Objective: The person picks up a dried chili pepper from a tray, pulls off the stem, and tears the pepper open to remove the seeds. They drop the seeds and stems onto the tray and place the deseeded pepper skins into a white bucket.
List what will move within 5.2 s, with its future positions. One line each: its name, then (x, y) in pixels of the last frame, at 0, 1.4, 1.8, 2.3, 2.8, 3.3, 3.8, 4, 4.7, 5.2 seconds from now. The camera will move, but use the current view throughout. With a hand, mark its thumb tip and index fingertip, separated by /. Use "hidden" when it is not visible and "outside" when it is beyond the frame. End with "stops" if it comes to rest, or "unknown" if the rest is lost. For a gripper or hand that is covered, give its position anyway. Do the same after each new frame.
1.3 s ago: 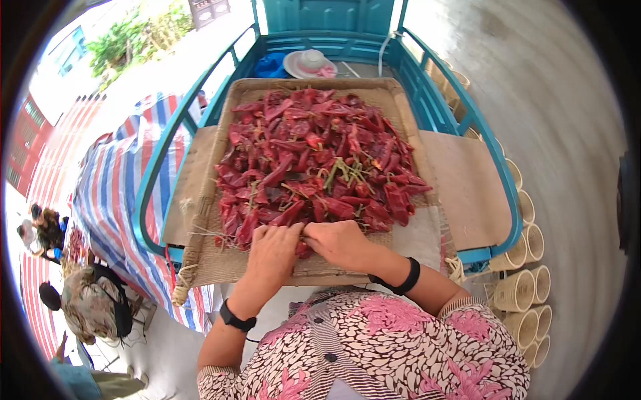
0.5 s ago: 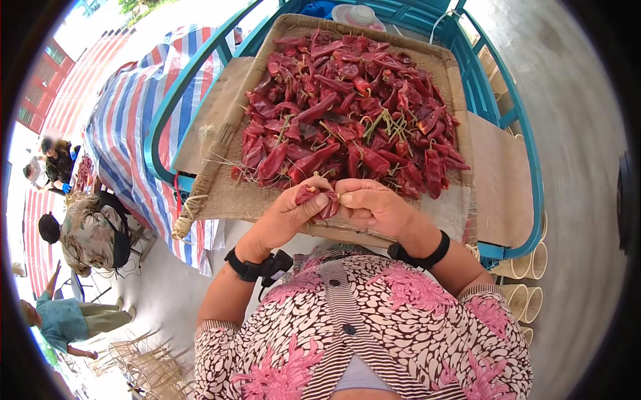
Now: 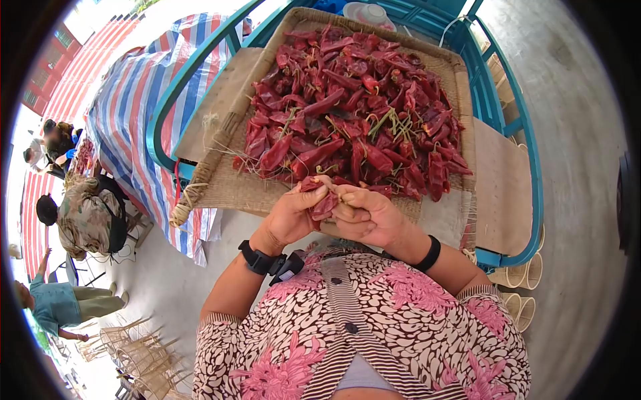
bunch of dried red chili peppers: (320, 199) (298, 172) (326, 169) (377, 170) (374, 186) (342, 163) (335, 159) (373, 184) (385, 179) (377, 177)
bunch of chili stems: hidden (415, 154) (394, 163) (423, 174) (393, 183) (388, 159) (445, 156) (456, 180) (432, 186) (406, 176)
left hand: (317, 186)/(328, 187) (314, 162)/(313, 164) (345, 173)/(342, 167) (383, 187)/(388, 157) (367, 190)/(375, 175) (360, 167)/(357, 160) (336, 159)/(332, 143) (367, 191)/(369, 174) (390, 193)/(391, 174) (392, 187)/(387, 181)
right hand: (347, 193)/(344, 202) (404, 162)/(400, 159) (386, 169)/(396, 164) (403, 182)/(405, 185) (384, 187)/(393, 184) (384, 164)/(386, 174) (433, 152)/(432, 162) (458, 181)/(450, 195) (421, 187)/(412, 180) (398, 177)/(403, 176)

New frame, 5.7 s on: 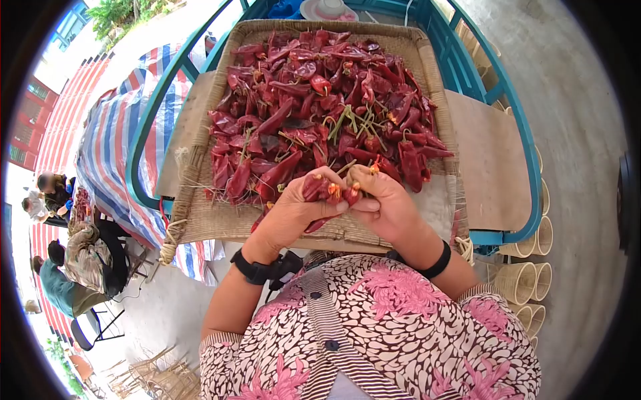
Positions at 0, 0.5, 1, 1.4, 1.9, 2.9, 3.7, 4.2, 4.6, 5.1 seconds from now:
bunch of dried red chili peppers: (322, 191) (265, 214) (244, 232) (275, 232) (261, 212) (282, 209) (267, 213) (274, 223) (305, 228) (338, 224)
bunch of chili stems: (361, 171) (402, 154) (318, 198) (307, 204) (321, 212) (317, 185) (299, 217) (313, 205) (354, 208) (370, 224)
left hand: (347, 206)/(344, 191) (280, 225)/(280, 208) (259, 236)/(245, 221) (269, 235)/(275, 223) (272, 214)/(266, 199) (299, 217)/(294, 203) (290, 217)/(289, 209) (284, 230)/(286, 218) (319, 235)/(320, 221) (356, 219)/(352, 212)
right hand: (358, 170)/(357, 178) (398, 141)/(390, 151) (321, 197)/(314, 201) (311, 205)/(303, 205) (310, 224)/(303, 206) (317, 188)/(309, 198) (303, 203)/(301, 207) (314, 204)/(309, 220) (350, 205)/(351, 225) (375, 216)/(364, 214)

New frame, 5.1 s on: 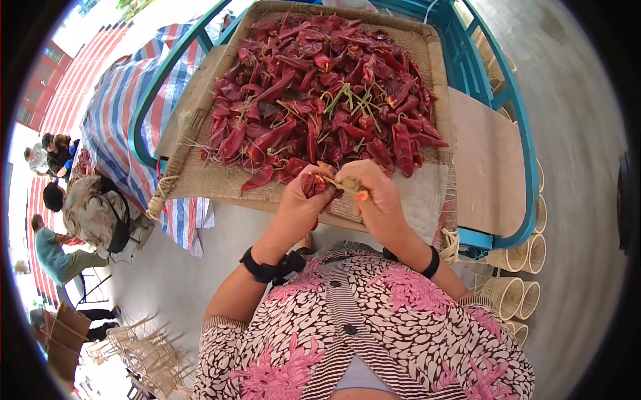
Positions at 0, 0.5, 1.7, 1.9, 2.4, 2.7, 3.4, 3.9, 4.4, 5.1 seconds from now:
bunch of dried red chili peppers: (317, 186) (333, 209) (268, 141) (244, 129) (207, 148) (171, 184) (184, 206) (244, 222) (262, 231) (268, 244)
bunch of chili stems: (349, 188) (361, 184) (352, 188) (357, 190) (311, 167) (321, 143) (266, 186) (294, 186) (307, 204) (292, 241)
long flat red chili pepper: hidden hidden hidden (255, 122) (240, 128) (196, 160) (208, 187) (261, 193) (280, 208) hidden
left hand: (336, 184)/(334, 178) (354, 213)/(355, 208) (264, 145)/(261, 134) (252, 132)/(247, 122) (236, 141)/(226, 128) (192, 167)/(165, 161) (201, 197)/(188, 186) (253, 218)/(248, 209) (278, 232)/(271, 220) (278, 257)/(279, 237)
right hand: (354, 180)/(343, 177) (364, 181)/(368, 192) (350, 193)/(343, 191) (354, 194)/(348, 193) (309, 170)/(295, 169) (323, 148)/(304, 142) (255, 190)/(244, 202) (278, 201)/(278, 215) (291, 215)/(294, 236) (289, 252)/(299, 243)

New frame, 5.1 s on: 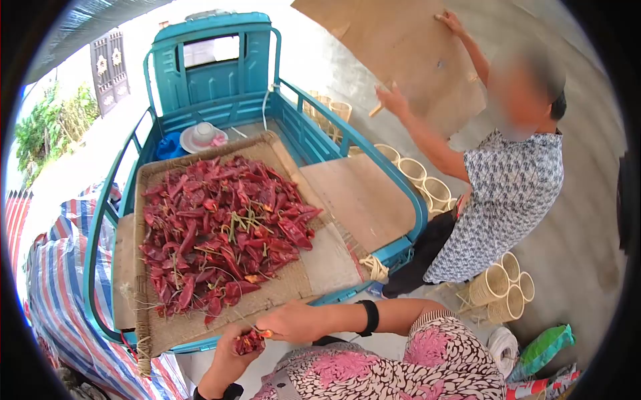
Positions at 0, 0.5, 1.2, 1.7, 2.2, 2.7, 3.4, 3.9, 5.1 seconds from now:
bunch of dried red chili peppers: (249, 343) (227, 344) (209, 342) (201, 343) (209, 351) (219, 355) (226, 346) (235, 327) (294, 266)
bunch of chili stems: (264, 333) (244, 318) (223, 309) (287, 254) (315, 270) (362, 210) (357, 215) stops
left hand: (263, 350)/(254, 334) (249, 346)/(242, 335) (206, 345)/(214, 338) (206, 337)/(207, 333) (217, 344)/(213, 337) (227, 349)/(221, 343) (235, 339)/(227, 334) (252, 324)/(231, 313) (313, 274)/(301, 258)
right hand: (267, 338)/(270, 329) (245, 330)/(263, 336) (235, 304)/(252, 318) (286, 259)/(287, 267) (319, 270)/(319, 267) (360, 210)/(363, 210) (361, 207)/(360, 204) (358, 209)/(350, 205) (311, 254)/(309, 251)

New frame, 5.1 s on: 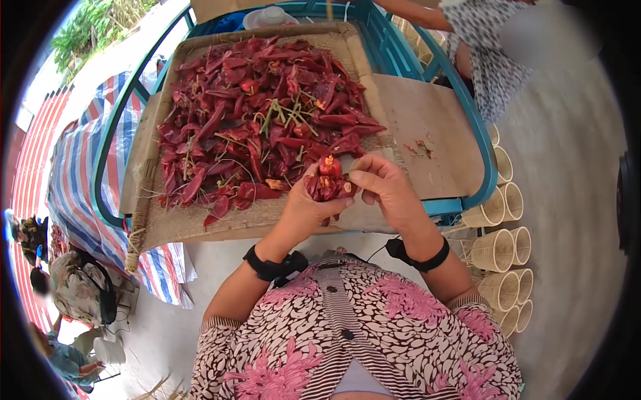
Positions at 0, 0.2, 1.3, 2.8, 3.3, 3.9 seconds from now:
bunch of dried red chili peppers: (327, 183) (331, 187) (340, 186) (247, 242) (254, 218) (317, 226)
small red chili pepper: hidden hidden hidden hidden (349, 144) (331, 218)
left hand: (349, 200)/(341, 176) (349, 203)/(348, 181) (362, 199)/(364, 182) (258, 253)/(252, 240) (245, 245)/(249, 213) (326, 248)/(319, 219)
right hand: (355, 175)/(354, 169) (363, 184)/(359, 180) (382, 167)/(378, 172) (359, 136)/(346, 126) (350, 138)/(349, 120) (334, 215)/(330, 209)

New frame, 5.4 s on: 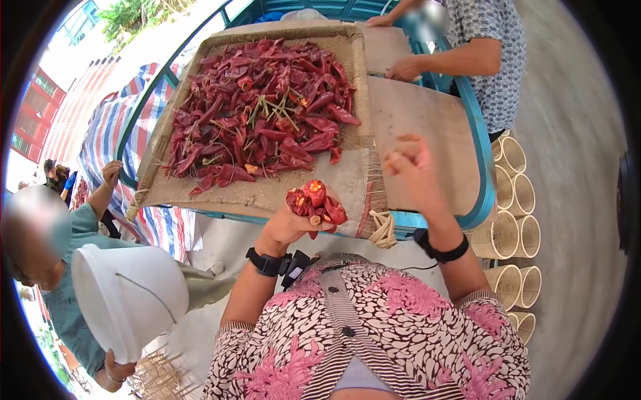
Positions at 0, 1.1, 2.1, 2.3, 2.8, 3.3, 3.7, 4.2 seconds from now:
bunch of dried red chili peppers: (314, 204) (211, 294) (233, 259) (243, 255) stops
yellow-tipped red chili pepper: (252, 170) (252, 170) (252, 170) (252, 170) (253, 171) (260, 164) (241, 162) (246, 168)
left hand: (328, 228)/(334, 204) (205, 285)/(200, 284) (220, 260)/(216, 266) (227, 277)/(227, 278) (216, 257)/(223, 244) (230, 185)/(225, 163) (241, 166)/(245, 159) (244, 170)/(246, 162)
right hand: (393, 156)/(392, 145) (408, 167)/(406, 157) (394, 194)/(395, 180) (361, 185)/(361, 170) (254, 180)/(251, 168) (250, 171)/(253, 159) (265, 161)/(267, 154) (258, 177)/(261, 166)

